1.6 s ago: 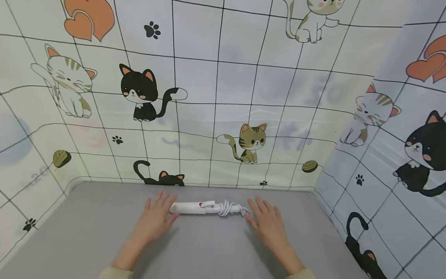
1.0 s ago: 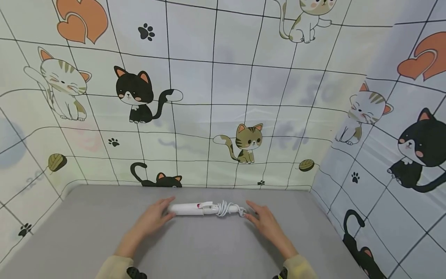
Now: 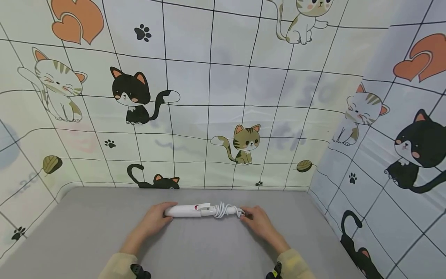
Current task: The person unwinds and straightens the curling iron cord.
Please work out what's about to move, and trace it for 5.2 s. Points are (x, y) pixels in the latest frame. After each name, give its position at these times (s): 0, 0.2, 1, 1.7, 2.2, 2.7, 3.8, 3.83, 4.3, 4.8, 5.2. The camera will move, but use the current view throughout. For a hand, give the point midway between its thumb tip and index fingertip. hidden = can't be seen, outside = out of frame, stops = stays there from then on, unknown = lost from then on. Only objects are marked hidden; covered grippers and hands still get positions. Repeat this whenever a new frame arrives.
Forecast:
white curling iron with cord: (201, 210) (201, 210) (201, 214) (200, 213) (196, 217) stops
left hand: (177, 212) (177, 212) (176, 217) (171, 214) (172, 219) (172, 217) (174, 219) (174, 219) (174, 219) stops
right hand: (242, 215) (242, 214) (243, 218) (249, 219) (245, 220) (246, 219) (247, 219) (247, 219) (248, 216) (253, 216) (245, 218)

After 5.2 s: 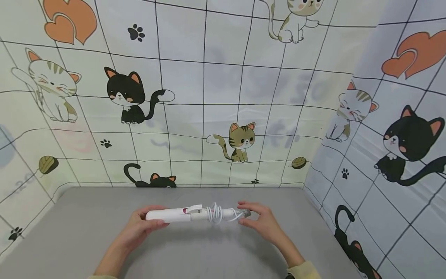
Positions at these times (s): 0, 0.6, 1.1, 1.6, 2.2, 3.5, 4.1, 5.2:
white curling iron with cord: (190, 214) (184, 211) (181, 213) (182, 214) (182, 218) (180, 216) (180, 221) (180, 221)
left hand: (167, 217) (160, 215) (156, 216) (158, 217) (157, 219) (156, 219) stops
right hand: (241, 215) (251, 220) (264, 219) (258, 223) (231, 211) (249, 225) (261, 215) (241, 212)

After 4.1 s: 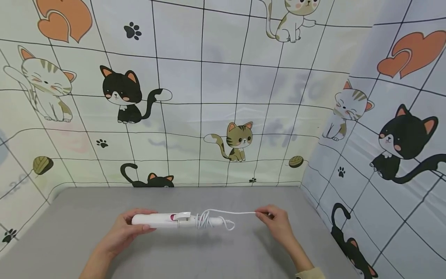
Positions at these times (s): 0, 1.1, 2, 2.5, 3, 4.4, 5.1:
left hand: (153, 221) (152, 222) (153, 225) (151, 225) (147, 222) (146, 225) (142, 225)
right hand: (258, 214) (239, 211) (218, 216) (224, 214) (234, 225) (232, 207) (230, 213)

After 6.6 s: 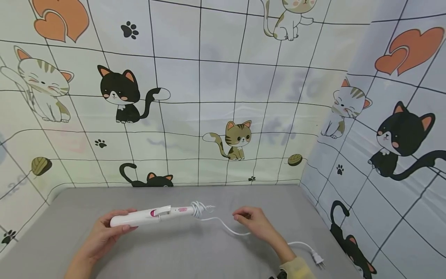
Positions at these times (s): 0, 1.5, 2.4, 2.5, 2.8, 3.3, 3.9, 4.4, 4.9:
white curling iron with cord: (160, 215) (156, 217) (152, 222) (151, 222) (138, 218) (140, 215) (141, 218) (141, 219) (138, 217)
left hand: (131, 221) (127, 223) (123, 227) (120, 227) (108, 227) (109, 224) (110, 227) stops
right hand: (236, 216) (220, 226) (228, 221) (232, 218) (243, 214) (234, 221) (219, 212) (207, 218) (214, 220)

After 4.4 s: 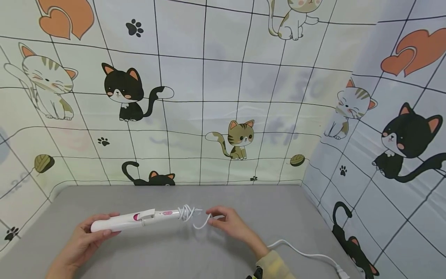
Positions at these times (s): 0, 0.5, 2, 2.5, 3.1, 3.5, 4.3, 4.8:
white curling iron with cord: (144, 218) (141, 215) (138, 212) (138, 213) (142, 217) (142, 216) (136, 215) (132, 214)
left hand: (112, 227) (109, 226) (106, 223) (107, 224) (109, 227) (111, 225) (104, 226) (99, 226)
right hand: (209, 218) (216, 220) (231, 209) (221, 203) (198, 207) (201, 212) (211, 205) (225, 195)

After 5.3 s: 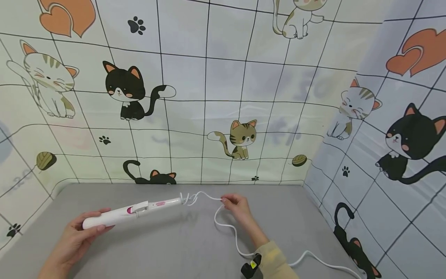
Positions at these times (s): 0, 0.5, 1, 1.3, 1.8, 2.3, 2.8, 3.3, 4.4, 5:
white curling iron with cord: (137, 211) (139, 211) (141, 214) (141, 215) (136, 215) (133, 215) (132, 215) (131, 215) (121, 216) (119, 214)
left hand: (104, 222) (107, 222) (109, 223) (109, 224) (102, 225) (99, 226) (99, 225) (96, 226) (84, 226) (81, 226)
right hand: (226, 200) (221, 188) (205, 188) (199, 193) (199, 203) (204, 198) (210, 195) (216, 199) (225, 194) (222, 200)

